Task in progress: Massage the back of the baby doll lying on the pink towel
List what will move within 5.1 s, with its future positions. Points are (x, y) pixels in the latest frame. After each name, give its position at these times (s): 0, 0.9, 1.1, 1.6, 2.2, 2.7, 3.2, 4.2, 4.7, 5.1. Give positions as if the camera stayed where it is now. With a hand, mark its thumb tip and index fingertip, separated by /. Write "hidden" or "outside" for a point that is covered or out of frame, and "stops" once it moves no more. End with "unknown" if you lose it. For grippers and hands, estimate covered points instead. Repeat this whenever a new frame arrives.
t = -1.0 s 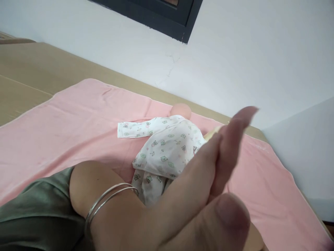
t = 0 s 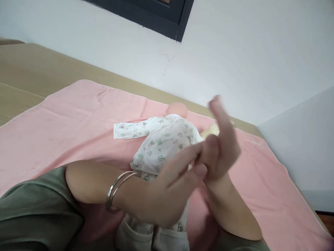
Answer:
left hand: (205, 162)/(221, 159) (171, 128)/(172, 119) (168, 126)/(169, 118) (169, 127)/(170, 119) stops
right hand: (204, 128)/(195, 105) (175, 129)/(179, 118) (172, 136)/(176, 124) (178, 128)/(180, 119) (178, 127)/(181, 118) (233, 173)/(229, 163) (232, 180)/(238, 176) (202, 242)/(205, 211) outside/(211, 228) (239, 199)/(251, 178)

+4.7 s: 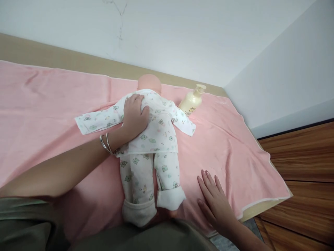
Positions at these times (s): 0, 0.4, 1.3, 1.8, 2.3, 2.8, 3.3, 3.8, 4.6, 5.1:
left hand: (146, 107)/(146, 96) (146, 107)/(145, 96) (144, 104)/(144, 96) (145, 101)/(143, 97) (146, 102)/(146, 104) (147, 105)/(148, 104) (149, 107)/(149, 100) (147, 102)/(146, 101) (150, 107)/(148, 99) (149, 104)/(150, 99)
right hand: (200, 195)/(199, 175) (216, 149)/(223, 130) (155, 110)/(151, 100) (154, 110)/(153, 98) (154, 109)/(155, 100) (158, 105)/(153, 95) (155, 104)/(157, 93) (155, 107)/(154, 94) (157, 106)/(156, 102) (156, 103)/(154, 94)

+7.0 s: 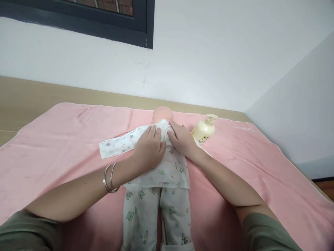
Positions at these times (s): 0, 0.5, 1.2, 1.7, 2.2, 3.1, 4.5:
left hand: (162, 140)/(161, 132) (162, 139)/(160, 129) (160, 133)/(160, 130) (158, 133)/(159, 125) (156, 133)/(158, 126) (156, 133)/(157, 124) (200, 96)/(204, 98)
right hand: (168, 131)/(166, 123) (168, 131)/(168, 130) (165, 135)/(167, 128) (167, 135)/(164, 123) (169, 134)/(165, 120) (162, 140)/(159, 126) (204, 112)/(194, 111)

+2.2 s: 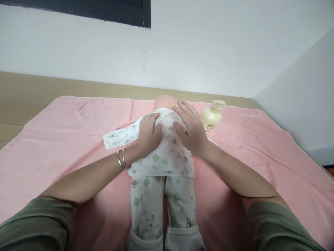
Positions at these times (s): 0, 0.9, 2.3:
left hand: (159, 123)/(160, 115) (159, 123)/(159, 114) (205, 79)/(210, 82)
right hand: (172, 123)/(167, 108) (165, 130)/(161, 116) (209, 98)/(199, 97)

